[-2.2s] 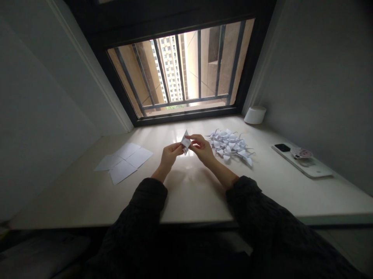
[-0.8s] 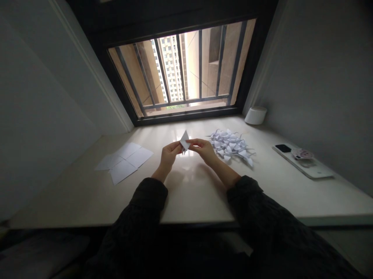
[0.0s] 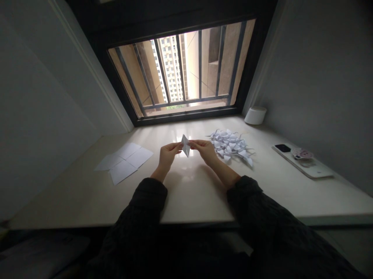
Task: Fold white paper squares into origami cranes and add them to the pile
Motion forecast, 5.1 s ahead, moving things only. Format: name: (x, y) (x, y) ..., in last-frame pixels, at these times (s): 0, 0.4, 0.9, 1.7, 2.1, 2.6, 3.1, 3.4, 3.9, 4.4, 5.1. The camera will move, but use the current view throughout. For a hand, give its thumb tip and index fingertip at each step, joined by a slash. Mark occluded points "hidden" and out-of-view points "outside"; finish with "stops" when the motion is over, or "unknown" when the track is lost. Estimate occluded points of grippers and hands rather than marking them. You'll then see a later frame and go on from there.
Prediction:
partly folded white paper crane: (186, 145) (186, 145) (187, 147) (185, 149) (184, 150) (185, 152) (184, 153) (183, 153) (182, 156) (186, 151) (185, 150)
left hand: (184, 145)/(183, 143) (186, 147)/(181, 139) (186, 146)/(186, 147) (183, 144)/(183, 145) (183, 144)/(184, 144) (184, 145)/(185, 144) (182, 144)/(183, 144) (179, 142)/(182, 143) (171, 140)/(173, 141) (184, 145)/(184, 147) (184, 144)/(184, 146)
right hand: (189, 143)/(188, 141) (188, 144)/(188, 140) (188, 145)/(188, 143) (186, 146)/(185, 147) (185, 147)/(185, 150) (183, 150)/(185, 155) (181, 153)/(184, 157) (181, 153)/(184, 158) (180, 156)/(186, 161) (184, 149)/(186, 155) (182, 153)/(183, 157)

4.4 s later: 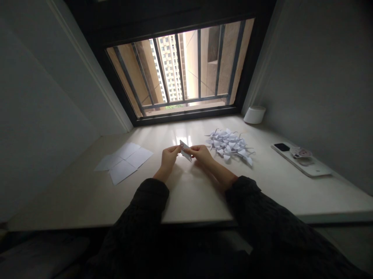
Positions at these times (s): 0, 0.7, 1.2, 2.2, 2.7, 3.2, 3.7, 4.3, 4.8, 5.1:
partly folded white paper crane: (185, 150) (185, 149) (179, 147) (179, 150) (186, 144) stops
left hand: (183, 144)/(184, 146) (184, 144)/(184, 146) (174, 140)/(175, 141) (177, 141)/(180, 144) (187, 147)/(186, 148) (185, 147)/(180, 139) (184, 146)/(182, 141) (183, 145)/(185, 140) stops
right hand: (184, 149)/(186, 155) (182, 153)/(183, 157) (181, 152)/(180, 156) (180, 154)/(181, 155) (187, 145)/(189, 146) (185, 148)/(184, 145) (186, 149)/(186, 141) (188, 147)/(188, 138) (188, 146)/(186, 140) (188, 144)/(187, 143)

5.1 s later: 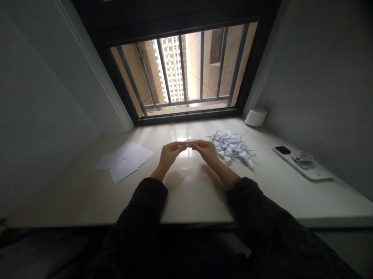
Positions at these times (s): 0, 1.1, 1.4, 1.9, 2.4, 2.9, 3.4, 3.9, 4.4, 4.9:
left hand: (187, 147)/(186, 143) (184, 145)/(182, 143) (185, 146)/(184, 144) (184, 145)/(182, 143) (183, 144)/(181, 143) (182, 144)/(181, 143) (185, 145)/(183, 139) (184, 145)/(180, 143) (182, 145)/(179, 144) (185, 146)/(183, 142)

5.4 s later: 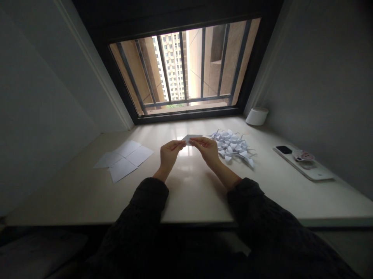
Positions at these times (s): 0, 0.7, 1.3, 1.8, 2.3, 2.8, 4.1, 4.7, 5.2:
partly folded white paper crane: (189, 139) (187, 139) (188, 139) (188, 139) (189, 139) (188, 140) (188, 147) (185, 140) (185, 141)
left hand: (186, 144)/(184, 142) (186, 143)/(181, 136) (185, 143)/(182, 137) (186, 144)/(182, 136) (185, 143)/(182, 135) (188, 145)/(185, 139) (188, 147)/(186, 147) (188, 146)/(182, 133) (187, 145)/(186, 142)

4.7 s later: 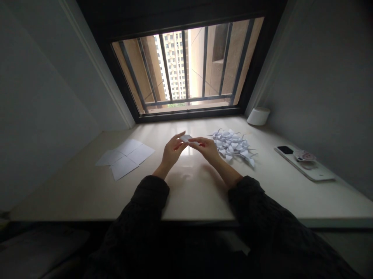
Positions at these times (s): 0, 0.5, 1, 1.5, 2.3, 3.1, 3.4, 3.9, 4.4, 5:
left hand: (189, 144)/(183, 131) (188, 143)/(187, 141) (187, 142)/(186, 141) (187, 142)/(185, 140) (185, 142)/(183, 140) stops

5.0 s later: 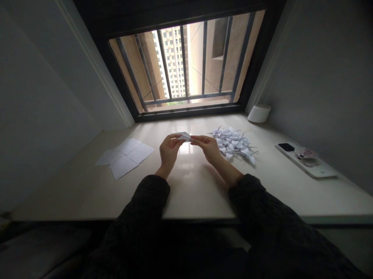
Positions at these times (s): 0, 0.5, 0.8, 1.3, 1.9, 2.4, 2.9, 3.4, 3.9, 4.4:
left hand: (185, 140)/(181, 137) (183, 139)/(180, 139) (183, 138)/(177, 139) (185, 141)/(177, 143) (180, 138)/(173, 142) (183, 140)/(176, 141) (185, 142)/(173, 132) (185, 141)/(179, 135) (182, 141)/(178, 136) (182, 140)/(168, 130)
right hand: (192, 140)/(192, 136) (191, 140)/(191, 136) (190, 141)/(190, 137) (188, 144)/(189, 135) (191, 141)/(188, 134) (191, 138)/(188, 141) (188, 142)/(188, 146) (186, 146)/(187, 148) (184, 145)/(186, 149) (190, 141)/(188, 137)

